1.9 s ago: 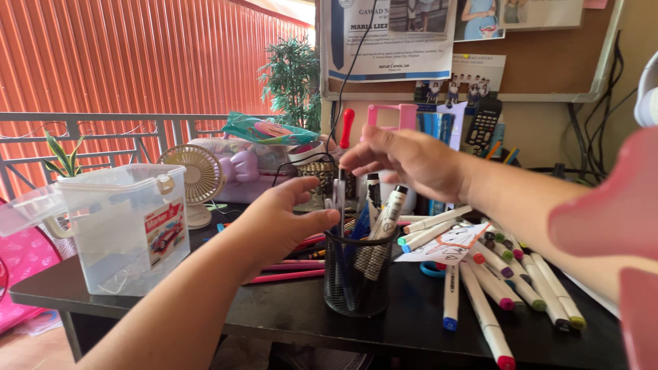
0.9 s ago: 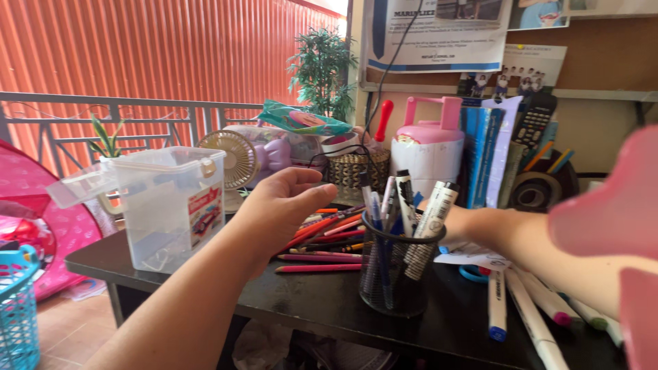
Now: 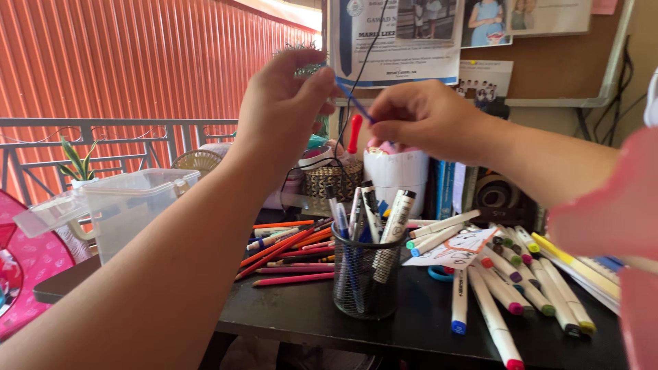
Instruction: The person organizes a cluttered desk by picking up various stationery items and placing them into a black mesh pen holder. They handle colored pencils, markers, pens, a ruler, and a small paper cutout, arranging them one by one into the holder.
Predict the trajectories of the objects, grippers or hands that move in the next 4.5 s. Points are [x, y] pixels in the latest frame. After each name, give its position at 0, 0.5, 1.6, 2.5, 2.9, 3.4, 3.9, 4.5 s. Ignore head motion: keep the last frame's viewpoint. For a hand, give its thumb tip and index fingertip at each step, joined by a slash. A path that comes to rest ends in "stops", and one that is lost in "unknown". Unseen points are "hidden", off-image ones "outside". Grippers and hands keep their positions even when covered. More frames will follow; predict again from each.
thin blue pen: [359, 107] [362, 203] hidden hidden hidden hidden hidden hidden
left hand: [328, 81]/[325, 66] [374, 162]/[371, 160] [402, 192]/[401, 182] [382, 216]/[372, 205] [382, 222]/[381, 216] [372, 180]/[359, 174] [310, 182]/[306, 183] [348, 131]/[346, 129]
right hand: [378, 135]/[372, 130] [414, 137]/[403, 134] [397, 234]/[389, 223] [398, 163]/[388, 178] [425, 166]/[414, 179] [403, 230]/[397, 220] [381, 231]/[374, 227] [405, 100]/[403, 101]

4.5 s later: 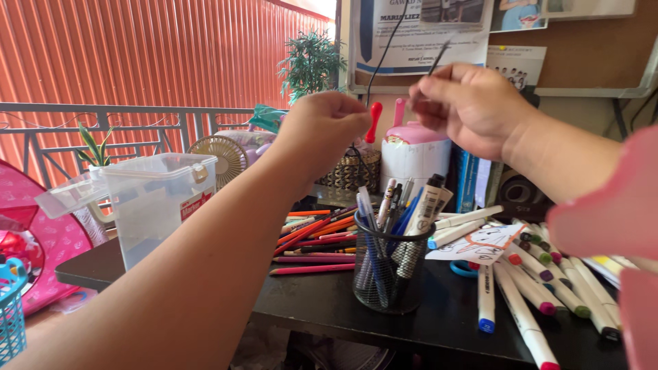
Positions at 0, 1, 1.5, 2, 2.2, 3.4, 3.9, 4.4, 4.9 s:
thin black pen: [436, 64] [405, 140] [392, 173] [398, 178] [409, 187] hidden hidden hidden hidden
translucent blue pen: hidden hidden hidden hidden hidden [412, 82] [390, 118] [385, 193] hidden
thin blue pen: hidden hidden hidden hidden hidden [424, 56] [481, 69] [459, 115] [439, 132]
left hand: [370, 118]/[367, 116] [413, 157]/[403, 171] [403, 131]/[396, 147] [409, 149]/[401, 146] [418, 161]/[416, 159] [403, 130]/[399, 121] [353, 126]/[355, 126] [385, 167]/[382, 166] [405, 139]/[403, 142]
right hand: [430, 86]/[428, 87] [468, 151]/[460, 156] [440, 206]/[425, 200] [402, 237]/[394, 233] [398, 233]/[389, 226] [414, 89]/[406, 85] [471, 78]/[469, 76] [455, 119]/[451, 115] [434, 137]/[433, 136]

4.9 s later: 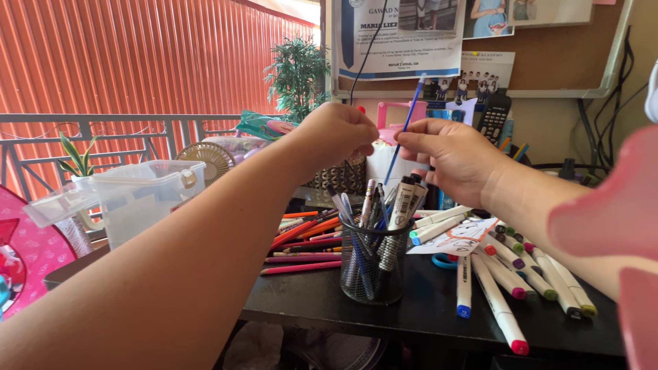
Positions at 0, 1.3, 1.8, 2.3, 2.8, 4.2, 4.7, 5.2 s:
thin blue pen: [404, 129] [382, 202] [382, 202] [382, 202] [382, 202] [382, 202] hidden hidden
thin blue pen: hidden hidden hidden hidden hidden [368, 111] [409, 136] [378, 192]
left hand: [377, 137]/[377, 141] [379, 166]/[379, 148] [284, 220]/[286, 216] [295, 239]/[293, 232] [284, 249]/[277, 239] [337, 148]/[337, 153] [313, 135]/[311, 133] [247, 166]/[241, 161]
right hand: [404, 136]/[403, 135] [400, 198]/[392, 198] [379, 232]/[373, 239] [386, 229]/[380, 234] [424, 205]/[418, 210] [449, 124]/[439, 125] [434, 104]/[424, 119] [385, 163]/[380, 173]

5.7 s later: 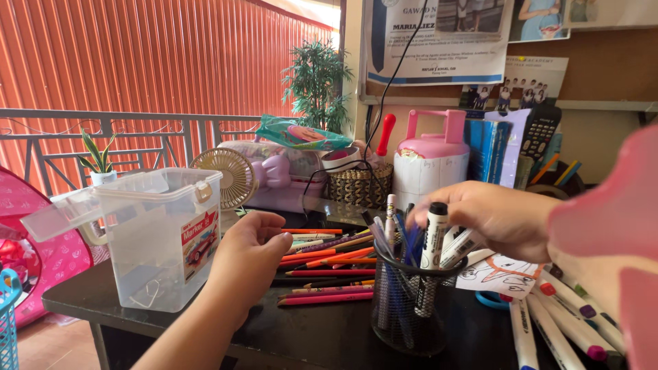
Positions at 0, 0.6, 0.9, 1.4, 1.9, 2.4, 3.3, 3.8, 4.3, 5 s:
thin blue pen: hidden [257, 245] [254, 248] [319, 186] [387, 207] [429, 240] [429, 240] hidden hidden hidden
white marker with black cap: [432, 247] [407, 246] stops
white whiteboard marker with black cap: [453, 248] [451, 248] [448, 246] [451, 250] [451, 257] [448, 255] [454, 250] [462, 260] stops
orange colored pencil: [311, 231] [311, 231] [311, 231] [311, 231] [311, 231] [311, 231] [311, 231] [311, 231] [311, 231] [296, 221]
left hand: [288, 235]/[282, 224] [268, 238]/[265, 233] [268, 244]/[261, 238] [319, 186]/[322, 186] [373, 191]/[389, 190] [415, 200]/[429, 191] [434, 215]/[419, 201] [331, 180]/[320, 186] [283, 240]/[287, 241] [285, 215]/[281, 220]
right hand: [428, 213]/[414, 220] [428, 209]/[416, 226] [428, 209]/[413, 226] [427, 211]/[412, 228] [434, 221]/[425, 230] [479, 177]/[456, 189] [475, 217]/[451, 215] [520, 189]/[490, 195] [500, 216]/[477, 223] [497, 218]/[476, 225]

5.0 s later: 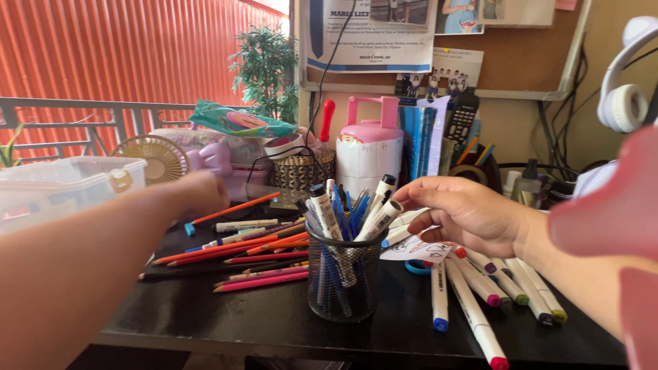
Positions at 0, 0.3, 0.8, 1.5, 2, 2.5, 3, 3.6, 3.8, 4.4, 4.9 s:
thin black pen: hidden [290, 125] [388, 110] [411, 136] [408, 132] [424, 125] [428, 128] [356, 212] [354, 215] hidden hidden
white marker with black cap: [328, 219] [328, 219] [328, 219] [326, 236] [323, 247] [358, 251] [348, 234] [338, 240] [329, 239] stops
blue and white pen: hidden hidden hidden hidden hidden hidden [343, 183] [330, 202] [314, 226] [355, 228] [341, 235]
left hand: [227, 204]/[224, 209] [271, 136]/[277, 141] [341, 112]/[334, 110] [331, 220]/[318, 187] [349, 217]/[339, 195] [391, 215]/[384, 177] [346, 161]/[346, 155] [319, 216]/[299, 184] [309, 241]/[312, 216] [350, 199]/[347, 182] [336, 179]/[329, 171]
right hand: [414, 192]/[399, 200] [414, 157]/[397, 162] [446, 84]/[435, 92] [460, 104]/[450, 115] [457, 91]/[443, 108] [466, 91]/[451, 108] [477, 90]/[464, 106] [364, 222]/[362, 215] [363, 222]/[357, 193] [378, 214]/[365, 192] [407, 191]/[397, 187]

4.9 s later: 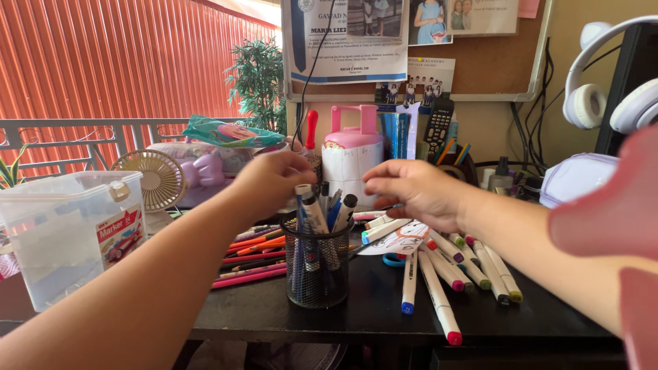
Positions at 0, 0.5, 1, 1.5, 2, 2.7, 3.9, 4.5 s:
white permanent marker with black cap: hidden hidden hidden hidden hidden [246, 116] [272, 164] [262, 157]
left hand: [313, 177]/[309, 170] [253, 162]/[268, 173] [312, 201]/[300, 191] [223, 203]/[222, 193] [226, 227]/[221, 223] [213, 89]/[212, 87] [248, 137]/[243, 131] [234, 129]/[231, 124]
right hand: [373, 184]/[367, 182] [456, 146]/[390, 167] [378, 170]/[333, 191] [398, 176]/[367, 191] [389, 204]/[373, 213] [391, 195]/[380, 201] [386, 194]/[377, 199] [386, 193]/[378, 200]

